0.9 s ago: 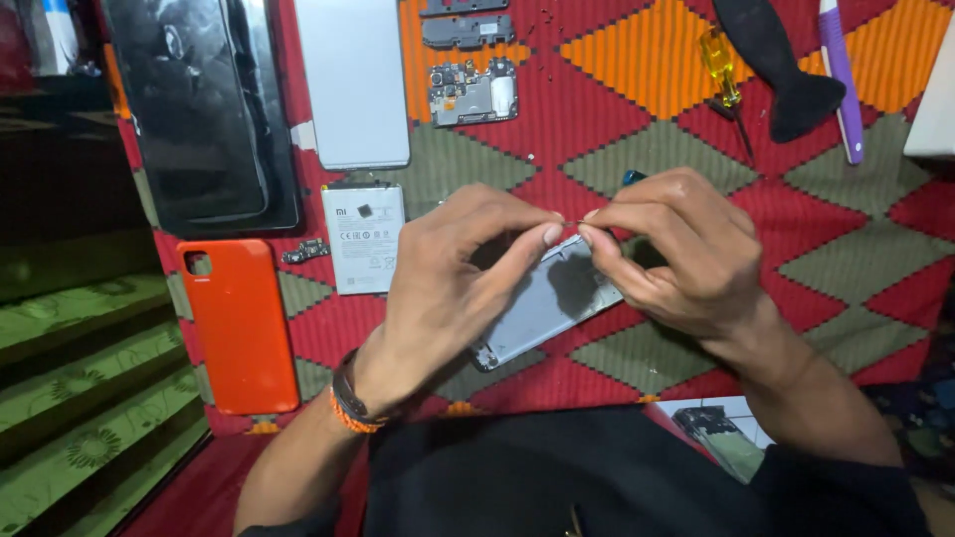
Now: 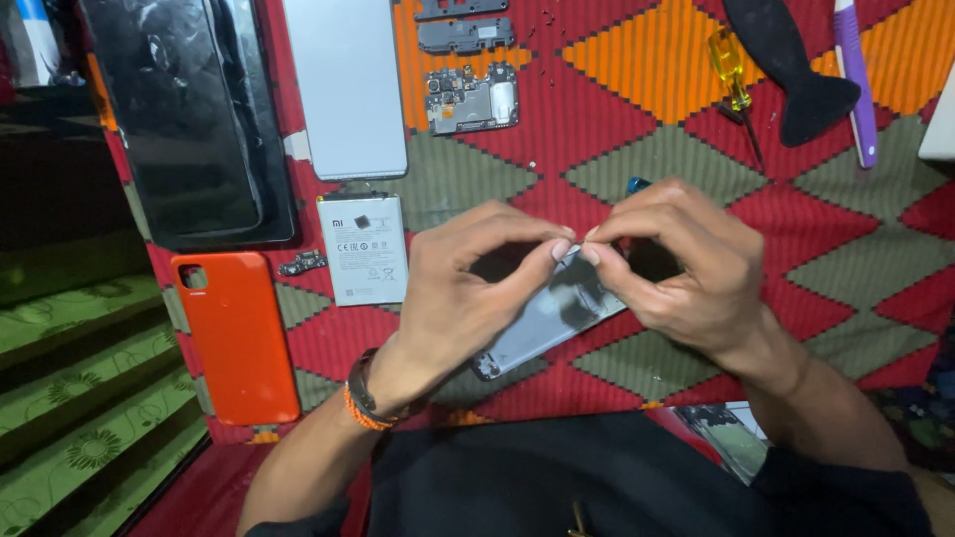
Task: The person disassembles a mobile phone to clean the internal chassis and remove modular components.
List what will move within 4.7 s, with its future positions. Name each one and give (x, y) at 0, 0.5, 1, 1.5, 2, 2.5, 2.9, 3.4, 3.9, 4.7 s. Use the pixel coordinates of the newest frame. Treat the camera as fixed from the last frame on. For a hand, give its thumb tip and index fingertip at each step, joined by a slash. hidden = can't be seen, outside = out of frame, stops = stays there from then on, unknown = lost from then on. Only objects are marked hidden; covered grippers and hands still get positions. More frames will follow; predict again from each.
small thin flex cable: (576, 246) (568, 249) (575, 249) (575, 226) (585, 241) (580, 237) (575, 228) (392, 177) (344, 146) (376, 157)
left hand: (560, 254)/(561, 227) (550, 245)/(555, 240) (561, 263)/(560, 240) (536, 235)/(550, 207) (546, 263)/(555, 244) (557, 254)/(555, 229) (546, 240)/(545, 225) (371, 203)/(360, 189) (352, 192)/(338, 175) (551, 372)/(556, 286)
right hand: (589, 245)/(603, 233) (580, 261)/(589, 249) (582, 264)/(588, 255) (597, 231)/(604, 219) (609, 233)/(588, 217) (609, 235)/(605, 204) (605, 232)/(600, 199) (621, 205)/(614, 189) (616, 216)/(605, 208) (746, 176)/(730, 170)

